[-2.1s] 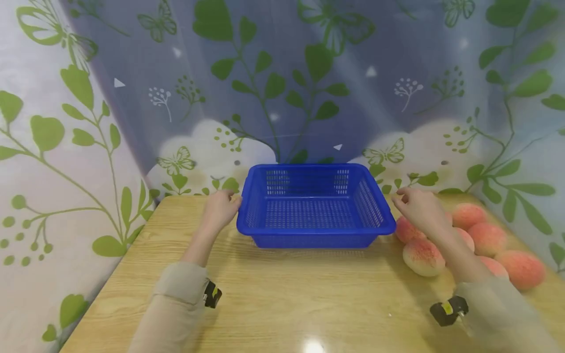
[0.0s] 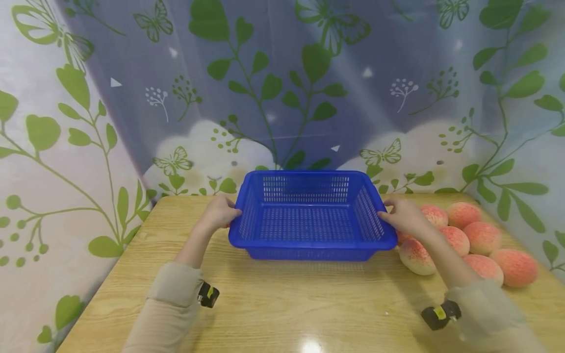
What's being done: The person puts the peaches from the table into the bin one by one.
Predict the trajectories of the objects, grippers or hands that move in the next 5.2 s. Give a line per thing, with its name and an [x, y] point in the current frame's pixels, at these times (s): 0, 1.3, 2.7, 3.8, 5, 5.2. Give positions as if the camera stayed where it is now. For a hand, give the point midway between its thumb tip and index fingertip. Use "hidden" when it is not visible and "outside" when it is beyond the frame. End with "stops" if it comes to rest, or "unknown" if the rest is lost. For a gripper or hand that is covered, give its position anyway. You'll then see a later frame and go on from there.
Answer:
blue plastic basket: [312, 216] [312, 228] [314, 239] [316, 244] [318, 254] [317, 254]
left hand: [242, 212] [237, 224] [234, 235] [234, 240] [231, 251] [233, 246]
right hand: [376, 207] [381, 218] [384, 232] [389, 238] [394, 250] [392, 246]

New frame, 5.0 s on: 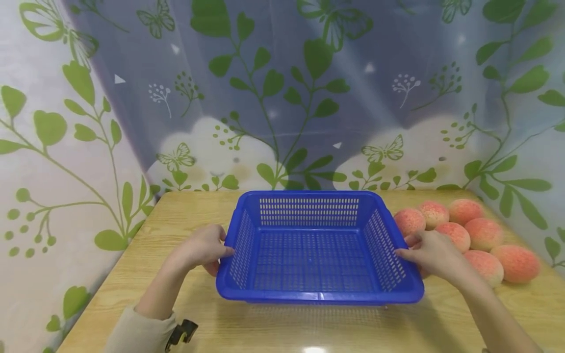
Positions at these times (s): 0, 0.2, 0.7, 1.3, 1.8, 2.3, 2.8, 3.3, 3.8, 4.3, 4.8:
pink and yellow peach: [454, 236] [454, 236] [454, 236] [454, 236] [454, 236] [454, 236] [449, 235] [446, 235] [450, 232] [456, 216] [431, 198]
left hand: [232, 246] [235, 241] [239, 232] stops
right hand: [394, 246] [392, 242] [390, 236] [392, 226] [438, 213] [441, 223] [438, 226] [438, 228] [442, 224] [445, 212] [420, 193]

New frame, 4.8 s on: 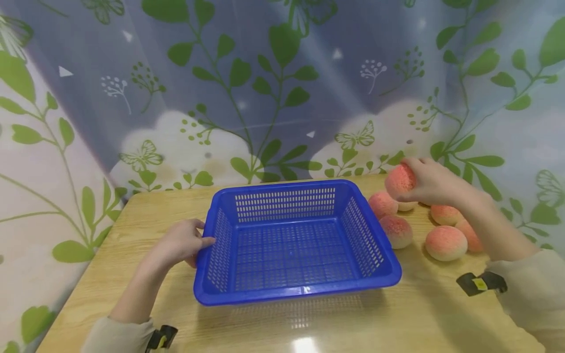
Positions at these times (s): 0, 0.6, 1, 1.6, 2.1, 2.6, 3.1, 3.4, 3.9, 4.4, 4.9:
pink and yellow peach: [401, 182] [346, 173] [307, 179] [269, 199] [246, 217] [241, 229] stops
right hand: [391, 178] [340, 171] [302, 177] [266, 198] [244, 213] [239, 226] [238, 227] [238, 227] [235, 226] [237, 212] [270, 194]

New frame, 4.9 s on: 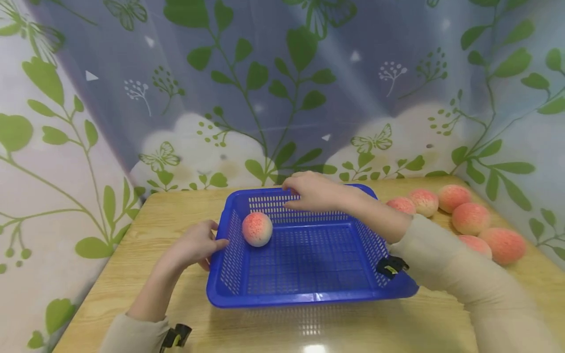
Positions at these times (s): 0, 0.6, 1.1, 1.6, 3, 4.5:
pink and yellow peach: [413, 238] [413, 238] [413, 238] [413, 238] [414, 244] [415, 195]
right hand: [285, 197] [364, 181] [406, 202] [407, 227] [398, 239] [403, 193]

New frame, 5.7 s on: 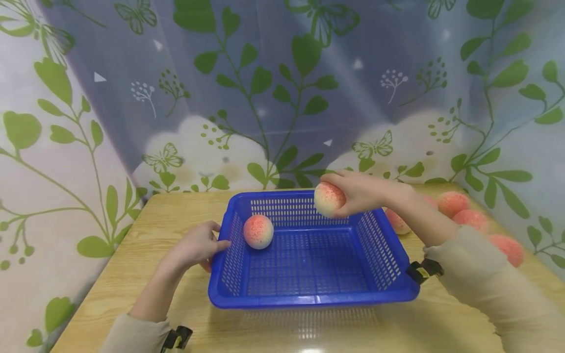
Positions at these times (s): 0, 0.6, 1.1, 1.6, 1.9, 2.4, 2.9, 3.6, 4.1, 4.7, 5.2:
pink and yellow peach: [330, 199] [306, 209] [296, 215] [289, 224] [289, 228] stops
right hand: [325, 198] [301, 205] [293, 211] [286, 222] [286, 225] [286, 232] [284, 230] [282, 229] [284, 229] [286, 226] [299, 207]

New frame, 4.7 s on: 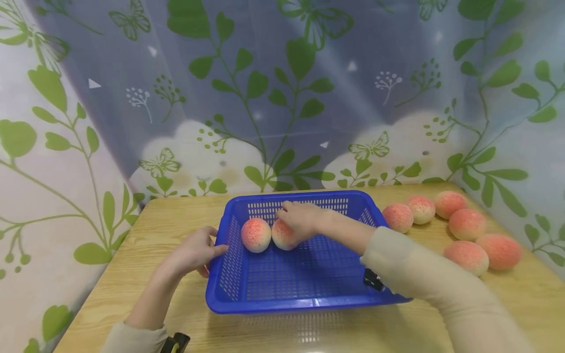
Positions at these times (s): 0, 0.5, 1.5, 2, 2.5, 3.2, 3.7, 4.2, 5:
pink and yellow peach: [398, 218] [398, 218] [398, 218] [398, 218] [398, 218] [396, 218] [396, 218] [396, 217] [402, 205]
right hand: [284, 229] [296, 210] [382, 191] [389, 196] [387, 206] [386, 211] [384, 213] [386, 210] [393, 199]

